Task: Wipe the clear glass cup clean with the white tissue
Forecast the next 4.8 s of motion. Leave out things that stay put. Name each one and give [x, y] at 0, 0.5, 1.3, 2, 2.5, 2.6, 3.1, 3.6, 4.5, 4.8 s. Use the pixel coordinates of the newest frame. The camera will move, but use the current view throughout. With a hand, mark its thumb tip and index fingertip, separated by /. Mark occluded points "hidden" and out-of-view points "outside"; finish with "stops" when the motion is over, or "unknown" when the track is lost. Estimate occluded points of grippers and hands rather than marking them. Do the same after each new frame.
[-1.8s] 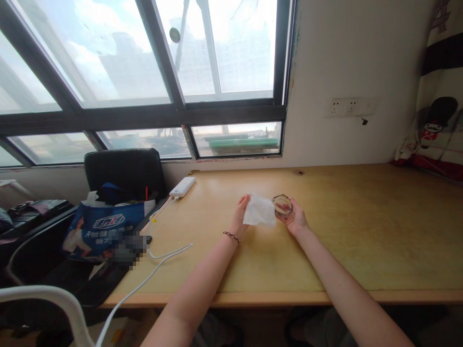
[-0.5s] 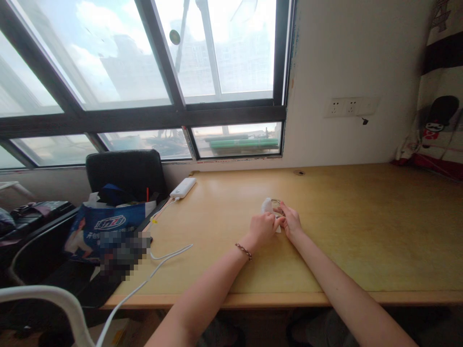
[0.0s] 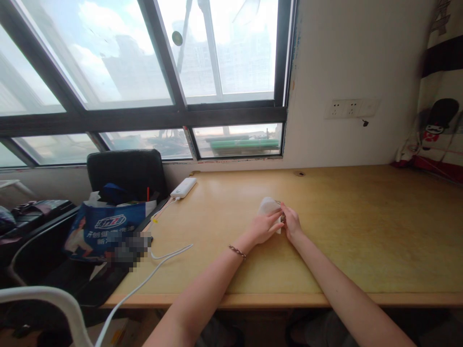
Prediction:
clear glass cup: [279, 210] [280, 209] [279, 211] [279, 213] [281, 214] [281, 214] [272, 206] [279, 206] [281, 216] [279, 220]
left hand: [283, 225]/[286, 211] [282, 224]/[280, 217] [283, 224]/[285, 209] [278, 223]/[276, 217] [281, 223]/[280, 220] [282, 222]/[280, 220] [261, 202]/[269, 205] unknown
right hand: [282, 204]/[279, 208] [284, 203]/[282, 206] [282, 205]/[282, 211] [283, 203]/[282, 208] [285, 203]/[282, 209] [287, 202]/[283, 208] [284, 202]/[278, 204] [288, 202]/[288, 207] [289, 200]/[290, 214] [285, 201]/[280, 208]

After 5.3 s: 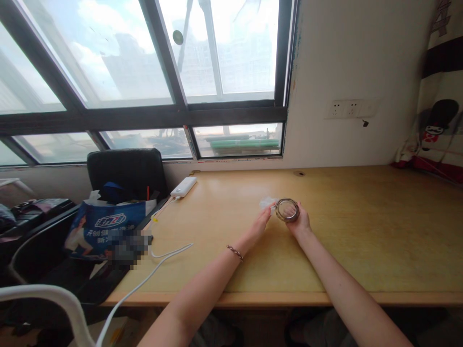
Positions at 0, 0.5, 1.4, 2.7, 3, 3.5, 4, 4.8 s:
white tissue: [268, 204] [271, 207] [264, 200] [286, 215] [280, 207] [270, 199] [280, 207] [271, 211]
left hand: [271, 208]/[277, 203] [285, 225]/[283, 208] [279, 218]/[279, 201] [288, 234]/[292, 221] [285, 226]/[289, 211] [280, 218]/[285, 205] [286, 226]/[289, 214] [293, 229]/[286, 210]
right hand: [299, 199]/[295, 210] [303, 202]/[300, 202] [294, 201]/[292, 207] [300, 204]/[297, 203] [299, 205]/[297, 203] [292, 203]/[286, 201] [289, 203]/[284, 205] [302, 200]/[296, 202]

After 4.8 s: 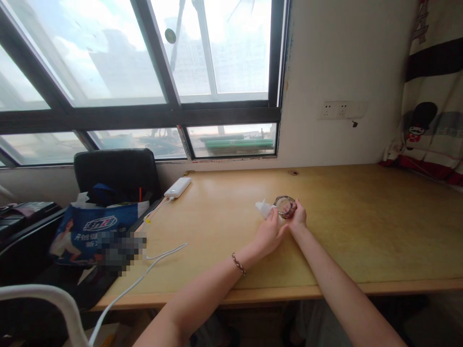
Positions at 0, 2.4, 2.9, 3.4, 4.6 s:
clear glass cup: [285, 207] [269, 209] [269, 210] hidden [274, 214]
white tissue: [265, 209] [257, 207] [256, 208] hidden [262, 196]
left hand: [287, 226]/[280, 207] [278, 217]/[267, 203] [277, 216]/[266, 203] unknown
right hand: [295, 198]/[289, 199] [296, 209]/[297, 205] unknown

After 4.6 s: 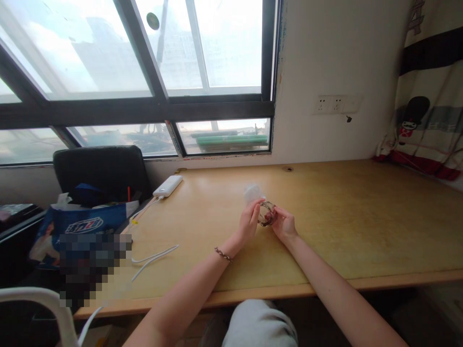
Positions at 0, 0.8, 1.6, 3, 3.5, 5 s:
clear glass cup: [266, 213] [268, 207] [271, 203] [266, 210] [257, 209] [279, 210]
white tissue: [253, 195] [255, 209] [252, 203] [252, 194] hidden [261, 200]
left hand: [260, 206]/[266, 201] [270, 219]/[268, 201] [265, 211]/[262, 199] [269, 214]/[267, 198] [247, 198]/[259, 203] [277, 226]/[276, 207]
right hand: [275, 208]/[274, 209] [278, 205]/[271, 203] [281, 202]/[278, 200] [265, 213]/[265, 214] [258, 222]/[252, 219] [289, 202]/[277, 203]

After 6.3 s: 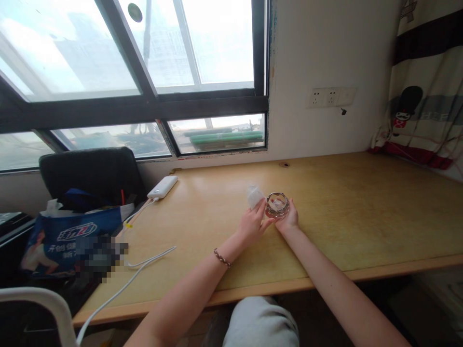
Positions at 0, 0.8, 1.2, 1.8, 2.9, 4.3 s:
clear glass cup: [277, 205] [282, 204] [279, 209] [272, 212] [272, 208] [268, 209]
white tissue: [255, 197] [268, 200] [271, 202] [256, 194] [252, 198] [251, 199]
left hand: [273, 220]/[269, 200] [281, 233]/[279, 208] [282, 236]/[282, 210] [271, 218]/[271, 199] [267, 213]/[265, 199] [272, 224]/[264, 200]
right hand: [290, 199]/[280, 198] [292, 199]/[282, 198] [285, 199]/[274, 198] [275, 199]/[266, 200] [284, 197]/[274, 199] [280, 199]/[269, 201]

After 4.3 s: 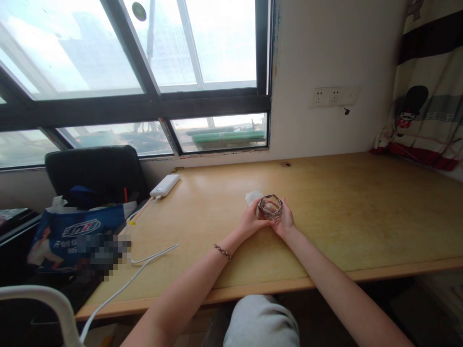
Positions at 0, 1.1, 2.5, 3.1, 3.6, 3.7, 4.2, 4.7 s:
clear glass cup: [270, 208] [265, 202] [318, 179] stops
white tissue: [253, 198] [249, 202] [261, 207] [260, 205] [269, 209] [270, 209] [257, 198] [272, 198]
left hand: [274, 223]/[266, 199] [268, 214]/[263, 199] [263, 209]/[266, 212] [250, 197]/[256, 199] [259, 202]/[262, 208] [259, 202]/[262, 209] [250, 198]/[255, 199] [270, 215]/[264, 195]
right hand: [282, 198]/[271, 201] [264, 211]/[269, 207] [316, 183]/[319, 182] [284, 193]/[285, 181] [275, 200]/[272, 202] [276, 199]/[274, 201] [283, 196]/[283, 196] [276, 201]/[274, 197]

